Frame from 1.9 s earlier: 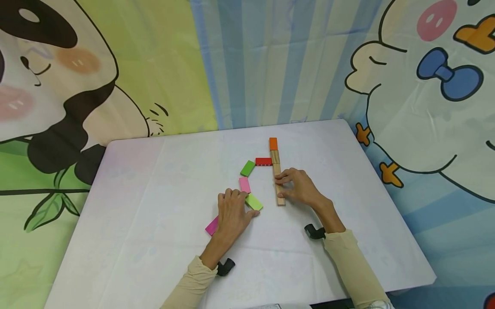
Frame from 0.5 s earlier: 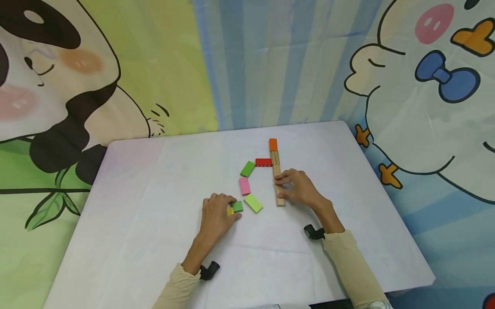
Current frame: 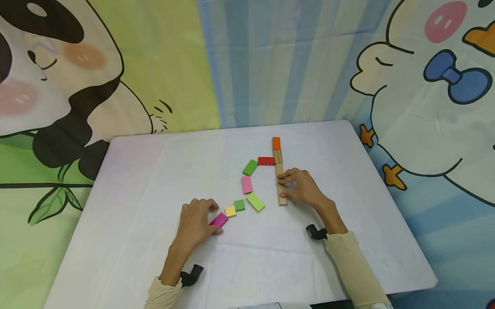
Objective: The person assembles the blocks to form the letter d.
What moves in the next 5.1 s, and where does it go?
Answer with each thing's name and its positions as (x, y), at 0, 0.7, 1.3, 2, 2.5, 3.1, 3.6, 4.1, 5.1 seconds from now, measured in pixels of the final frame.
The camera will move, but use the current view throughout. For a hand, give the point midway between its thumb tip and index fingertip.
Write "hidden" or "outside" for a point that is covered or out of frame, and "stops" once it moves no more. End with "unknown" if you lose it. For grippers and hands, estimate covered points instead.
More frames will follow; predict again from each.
magenta rectangular block: (219, 221) (211, 231) (264, 210) (275, 209) (276, 209) (274, 209) stops
left hand: (219, 221) (203, 238) (257, 214) (270, 210) (268, 210) (266, 211) (264, 211) (264, 210) (239, 184)

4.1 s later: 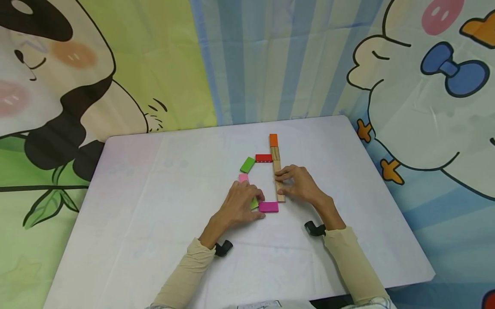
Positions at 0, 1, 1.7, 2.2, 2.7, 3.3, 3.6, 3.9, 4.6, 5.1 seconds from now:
small green square block: (237, 203) (237, 203) (236, 204) (271, 206) (287, 208) (285, 207) (284, 206) (282, 206) (279, 207) (277, 207)
left hand: (261, 208) (235, 182) (233, 205) (268, 207) (286, 210) (284, 210) (282, 210) (280, 209) (276, 208) (275, 208)

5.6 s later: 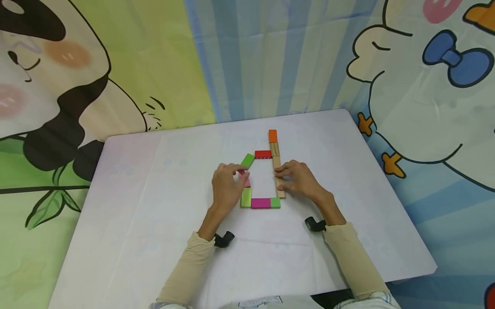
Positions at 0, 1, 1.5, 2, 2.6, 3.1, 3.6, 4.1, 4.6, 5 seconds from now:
left hand: (248, 172) (245, 161) (244, 160) (244, 159) (240, 177) (238, 177) (238, 176) (237, 175) (241, 201) (237, 201)

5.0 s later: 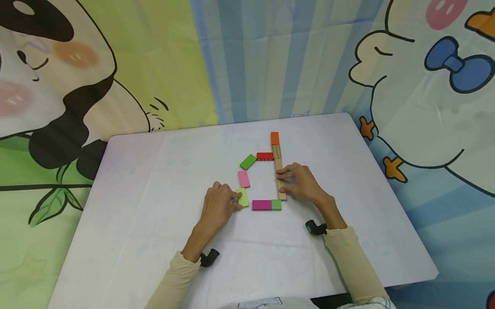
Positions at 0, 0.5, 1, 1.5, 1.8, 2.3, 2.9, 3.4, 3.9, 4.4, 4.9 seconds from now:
left hand: (239, 202) (239, 200) (240, 199) (241, 197) (240, 197) (239, 188) (239, 174) stops

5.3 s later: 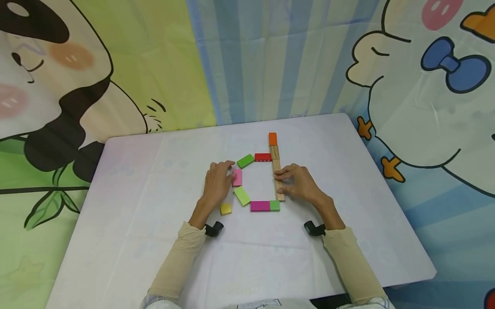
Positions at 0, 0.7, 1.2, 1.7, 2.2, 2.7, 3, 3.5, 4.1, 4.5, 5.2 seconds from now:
small yellow square block: (226, 209) (226, 209) (226, 209) (226, 209) (227, 211) (240, 227) (275, 234) (288, 214) (287, 206) stops
left hand: (233, 169) (244, 160) (243, 162) (237, 158) (227, 201) (239, 230) (270, 238) (286, 220) (285, 211) (283, 210) (281, 210)

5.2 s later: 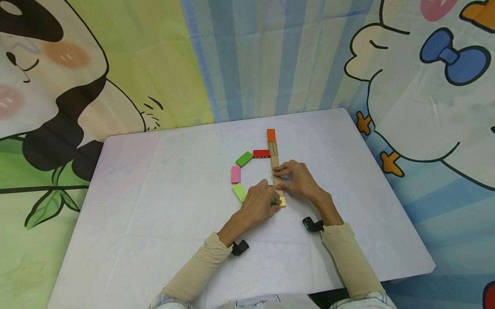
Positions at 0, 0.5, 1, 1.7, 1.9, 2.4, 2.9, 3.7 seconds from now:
left hand: (279, 206) (278, 203) (235, 174) (236, 196) stops

